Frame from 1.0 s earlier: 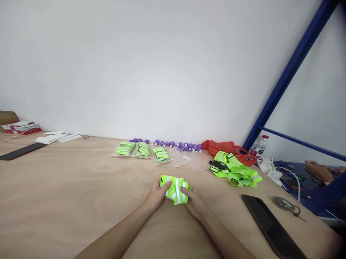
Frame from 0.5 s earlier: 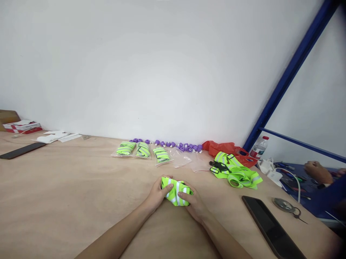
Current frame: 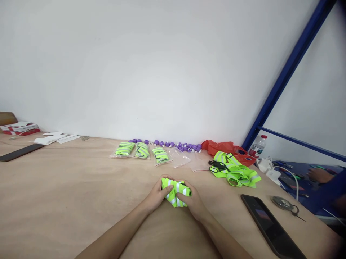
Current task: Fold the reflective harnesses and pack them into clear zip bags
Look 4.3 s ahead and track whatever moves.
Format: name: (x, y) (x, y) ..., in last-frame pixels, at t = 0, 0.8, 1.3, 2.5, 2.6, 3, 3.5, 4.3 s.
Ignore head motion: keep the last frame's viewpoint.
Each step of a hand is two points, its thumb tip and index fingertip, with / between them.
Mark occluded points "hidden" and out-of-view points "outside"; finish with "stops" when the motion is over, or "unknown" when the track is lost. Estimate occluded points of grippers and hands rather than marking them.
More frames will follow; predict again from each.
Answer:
folded neon reflective harness: (176, 192) (199, 176) (197, 176) (196, 178) (196, 178) (195, 178) (196, 176) (189, 179)
clear zip bag: (180, 158) (180, 158) (180, 158) (177, 165) (176, 165) (174, 166) (176, 163) (174, 165)
left hand: (173, 185)/(172, 181) (178, 167)/(180, 161) (176, 162)/(177, 164) (181, 178)/(184, 180) (183, 181)/(185, 183) (189, 183)/(191, 186) (182, 170)/(177, 176) (187, 175)/(184, 168)
right hand: (176, 193)/(175, 183) (200, 174)/(201, 172) (198, 174)/(199, 171) (197, 176)/(197, 172) (195, 177)/(196, 173) (196, 176)/(196, 172) (198, 175)/(197, 171) (192, 178)/(190, 172)

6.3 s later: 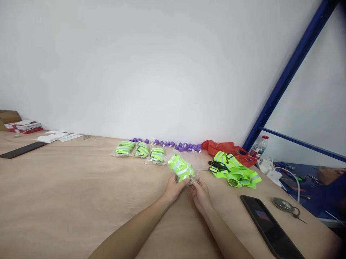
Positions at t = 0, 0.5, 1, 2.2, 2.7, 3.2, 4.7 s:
folded neon reflective harness: (181, 168) (174, 166) (179, 168) (175, 168) (171, 169) (174, 170) (174, 172)
clear zip bag: (180, 168) (175, 166) (179, 168) (176, 172) (174, 173) stops
left hand: (191, 179)/(189, 173) (188, 177)/(187, 172) (193, 183)/(189, 173) (183, 172)/(181, 169) (179, 170)/(177, 170) (181, 171)/(180, 173) (173, 166)/(173, 164)
right hand: (190, 176)/(191, 174) (189, 180)/(186, 172) (190, 176)/(189, 172) (184, 181)/(182, 179) (182, 180)/(180, 181) (183, 179)/(180, 187) (188, 177)/(185, 180)

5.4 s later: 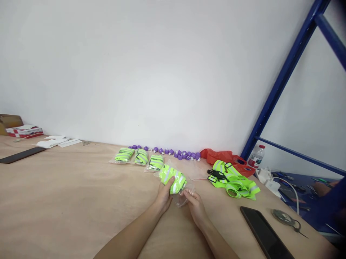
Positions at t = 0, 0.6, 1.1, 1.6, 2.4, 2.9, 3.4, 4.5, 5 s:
folded neon reflective harness: (173, 180) (173, 179) (173, 178) (173, 179) (183, 196) (184, 227) (174, 221) (172, 224) (170, 224)
clear zip bag: (174, 183) (174, 182) (175, 182) (174, 181) (182, 196) (183, 223) (174, 219) (172, 221) (170, 222)
left hand: (175, 176)/(175, 174) (177, 179)/(176, 176) (179, 180)/(178, 177) (177, 178)/(176, 175) (165, 177)/(175, 182) (176, 192)/(178, 196) (164, 183)/(164, 190) (174, 195)/(176, 195) (167, 186)/(170, 194)
right hand: (184, 190)/(181, 195) (183, 190)/(180, 195) (182, 190)/(177, 195) (182, 190)/(177, 193) (196, 182)/(195, 184) (182, 190)/(182, 188) (182, 188)/(183, 196) (183, 187)/(183, 192) (180, 190)/(176, 193)

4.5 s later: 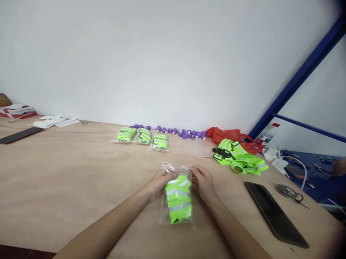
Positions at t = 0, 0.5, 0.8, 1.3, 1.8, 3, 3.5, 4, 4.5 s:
folded neon reflective harness: (179, 199) (177, 199) (175, 196) (175, 182) (174, 182) (173, 197) (174, 200) stops
clear zip bag: (178, 196) (176, 197) (175, 193) (175, 178) (175, 177) (173, 194) (174, 200) stops
left hand: (181, 174)/(182, 173) (173, 165)/(176, 172) (172, 163)/(175, 171) (172, 164)/(169, 171) (171, 165)/(170, 173) (173, 165)/(174, 170) (175, 169)/(177, 170) stops
right hand: (190, 166)/(189, 170) (187, 168)/(182, 171) (185, 169)/(183, 175) (185, 169)/(182, 176) (185, 170)/(182, 177) (182, 168)/(178, 172) (181, 171)/(179, 175) (183, 171)/(185, 179) (181, 171)/(182, 178)

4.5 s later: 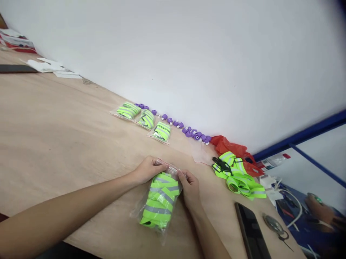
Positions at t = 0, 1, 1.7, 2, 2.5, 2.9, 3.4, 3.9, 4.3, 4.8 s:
left hand: (172, 167)/(171, 170) (170, 159)/(166, 171) (171, 163)/(170, 170) (173, 163)/(170, 171) (174, 170)/(168, 171) (174, 172)/(170, 173) (173, 173)/(168, 173) (174, 176)/(168, 174) (175, 167)/(169, 170) (174, 166)/(167, 168)

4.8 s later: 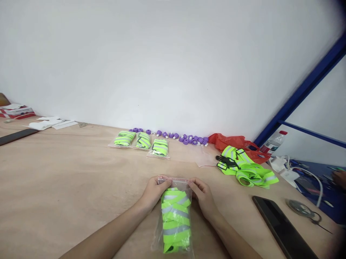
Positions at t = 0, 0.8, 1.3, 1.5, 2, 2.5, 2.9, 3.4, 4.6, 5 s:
folded neon reflective harness: (176, 220) (176, 219) (177, 219) (177, 219) (179, 218) (179, 219) (179, 221) (180, 221) (187, 194) (187, 194)
clear zip bag: (176, 218) (176, 216) (176, 216) (176, 217) (178, 215) (178, 217) (179, 217) (180, 218) (187, 191) (187, 191)
left hand: (175, 179)/(172, 183) (174, 178)/(173, 182) (171, 175)/(171, 184) (171, 175)/(173, 185) (170, 176)/(175, 182) (174, 178)/(178, 187) (175, 180)/(178, 188) (178, 182)/(180, 184) (179, 199)/(179, 174) (180, 203)/(181, 175)
right hand: (188, 181)/(189, 189) (187, 180)/(189, 188) (187, 180)/(188, 189) (186, 181)/(189, 190) (188, 181)/(189, 188) (186, 182)/(187, 189) (186, 182)/(187, 189) (186, 182)/(187, 190) (199, 174)/(193, 175) (200, 174)/(195, 174)

